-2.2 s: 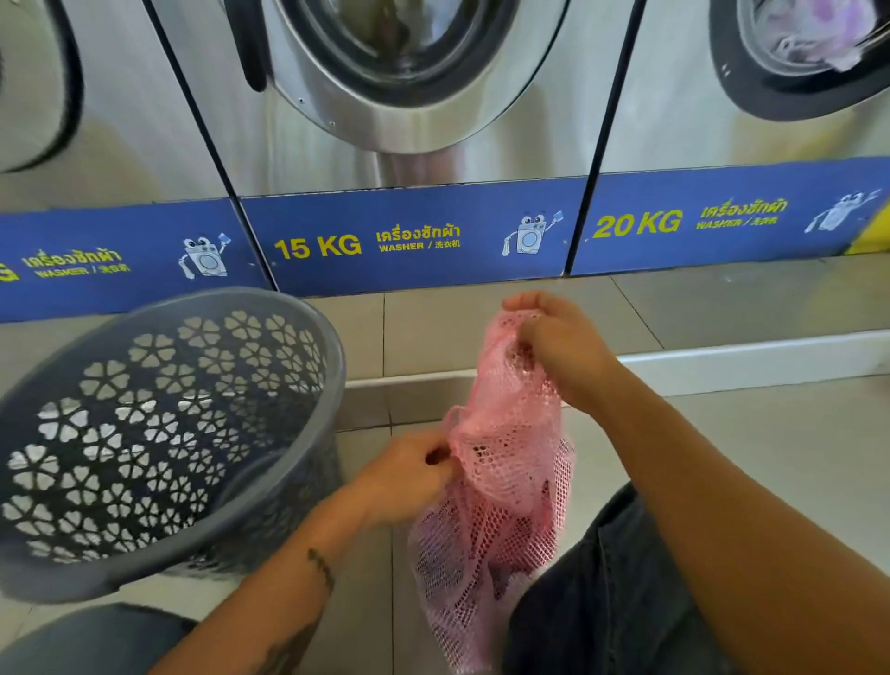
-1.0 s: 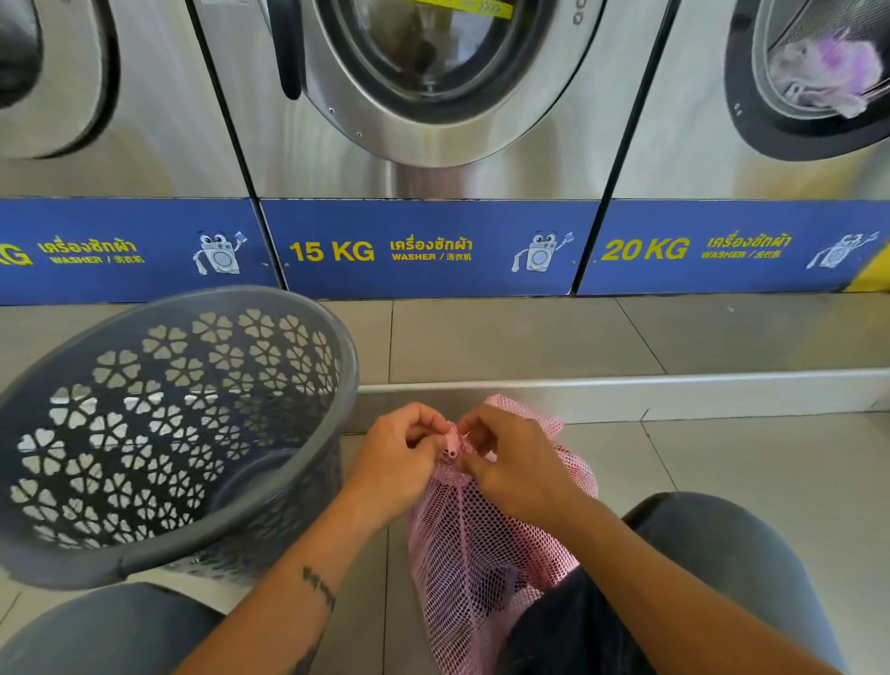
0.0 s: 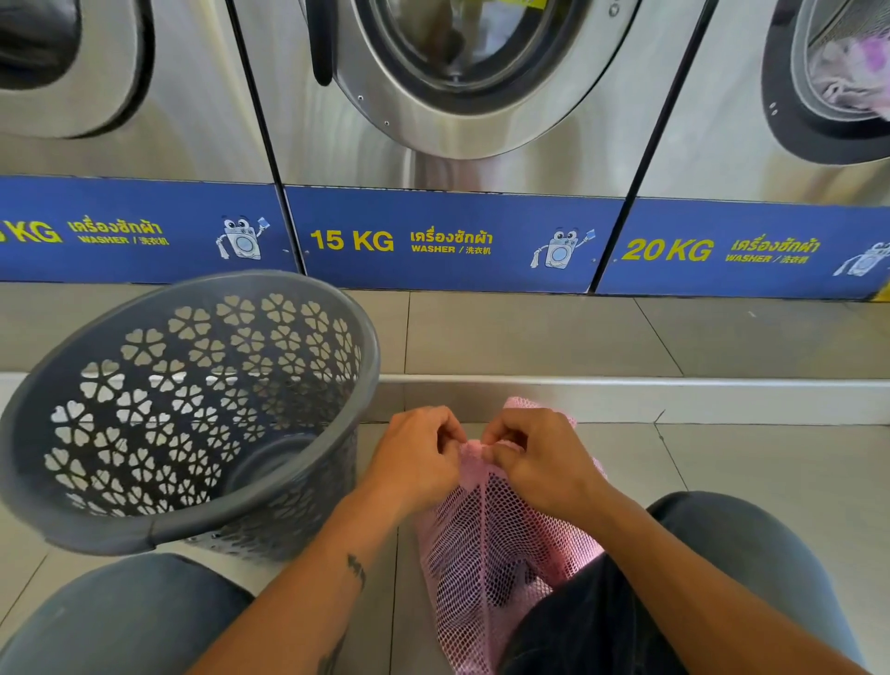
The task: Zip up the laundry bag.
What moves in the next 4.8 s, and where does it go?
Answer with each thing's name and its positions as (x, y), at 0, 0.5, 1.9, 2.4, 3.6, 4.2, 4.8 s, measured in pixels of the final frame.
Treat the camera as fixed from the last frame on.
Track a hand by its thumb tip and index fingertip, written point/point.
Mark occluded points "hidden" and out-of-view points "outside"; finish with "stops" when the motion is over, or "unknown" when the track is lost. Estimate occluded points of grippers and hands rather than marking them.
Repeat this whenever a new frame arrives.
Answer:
pink mesh laundry bag: (494, 543) (517, 506) (501, 507) (456, 496) (472, 539) (455, 558) (469, 542)
left hand: (452, 438)/(464, 443) (417, 433)/(453, 427) (401, 379)/(424, 364) (397, 361)/(418, 354) (416, 425)/(428, 426) (437, 433)/(445, 437) (451, 433)/(458, 444)
right hand: (478, 448)/(482, 453) (531, 392)/(527, 388) (559, 391)/(564, 390) (550, 382)/(536, 377) (567, 447)/(568, 458) (452, 447)/(454, 462) (532, 447)/(529, 459)

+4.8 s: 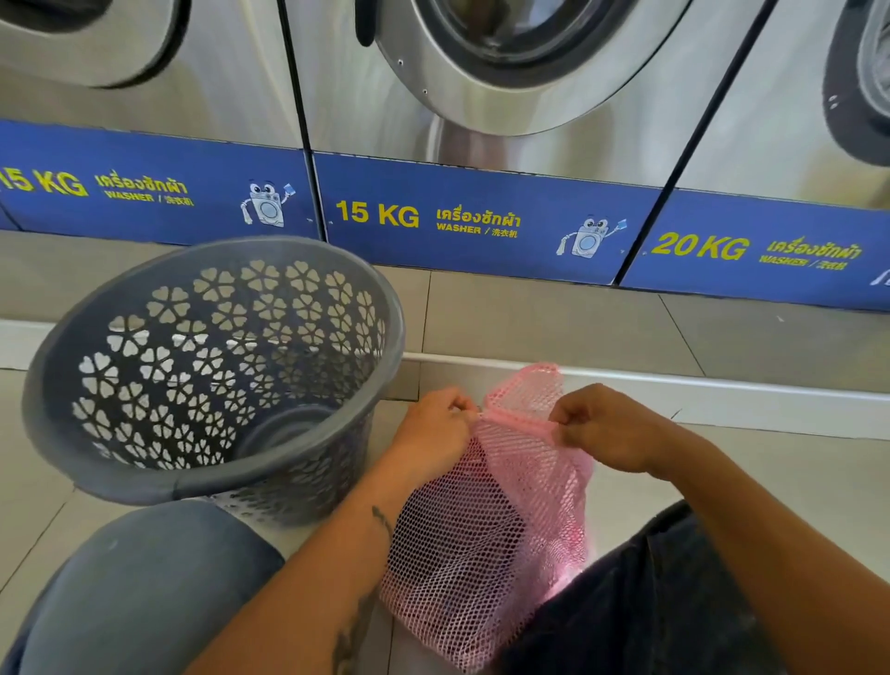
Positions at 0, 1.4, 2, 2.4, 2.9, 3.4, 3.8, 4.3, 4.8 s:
pink mesh laundry bag: (487, 522) (479, 537) (482, 535) (479, 535) (480, 526) (477, 526) (497, 492) (489, 525) (471, 515)
left hand: (474, 413)/(482, 425) (473, 414)/(469, 399) (480, 419)/(488, 400) (467, 411)/(475, 399) (476, 407)/(471, 402) (470, 396)/(481, 405) (460, 372)/(470, 386) (444, 484)/(464, 475) (461, 510)/(394, 465)
right hand: (557, 434)/(553, 446) (482, 424)/(499, 428) (493, 417)/(495, 427) (480, 417)/(498, 396) (503, 419)/(507, 426) (501, 420)/(500, 422) (555, 363)/(543, 373) (536, 432)/(534, 435) (497, 470)/(542, 438)

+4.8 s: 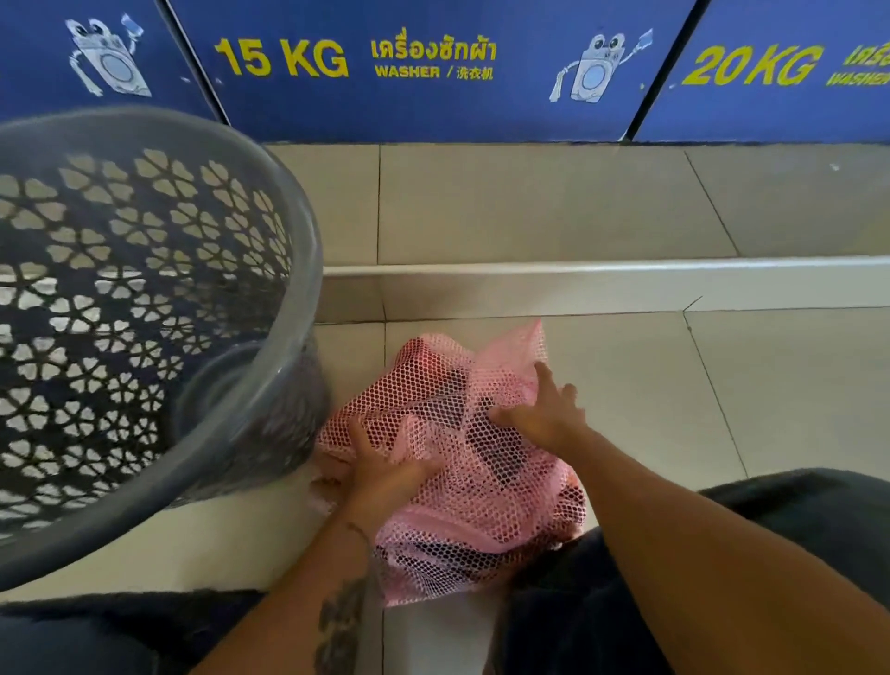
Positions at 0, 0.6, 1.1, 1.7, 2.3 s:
pink mesh laundry bag: (456, 466) (478, 432) (566, 239) (509, 135) (469, 161)
left hand: (442, 465)/(357, 416) (446, 391)/(424, 338) (486, 163)/(496, 52) (446, 32)/outside (422, 164)/(404, 131)
right hand: (483, 411)/(537, 361) (497, 407)/(496, 378) (609, 210)/(629, 159) (546, 85)/(544, 18) (480, 142)/(513, 146)

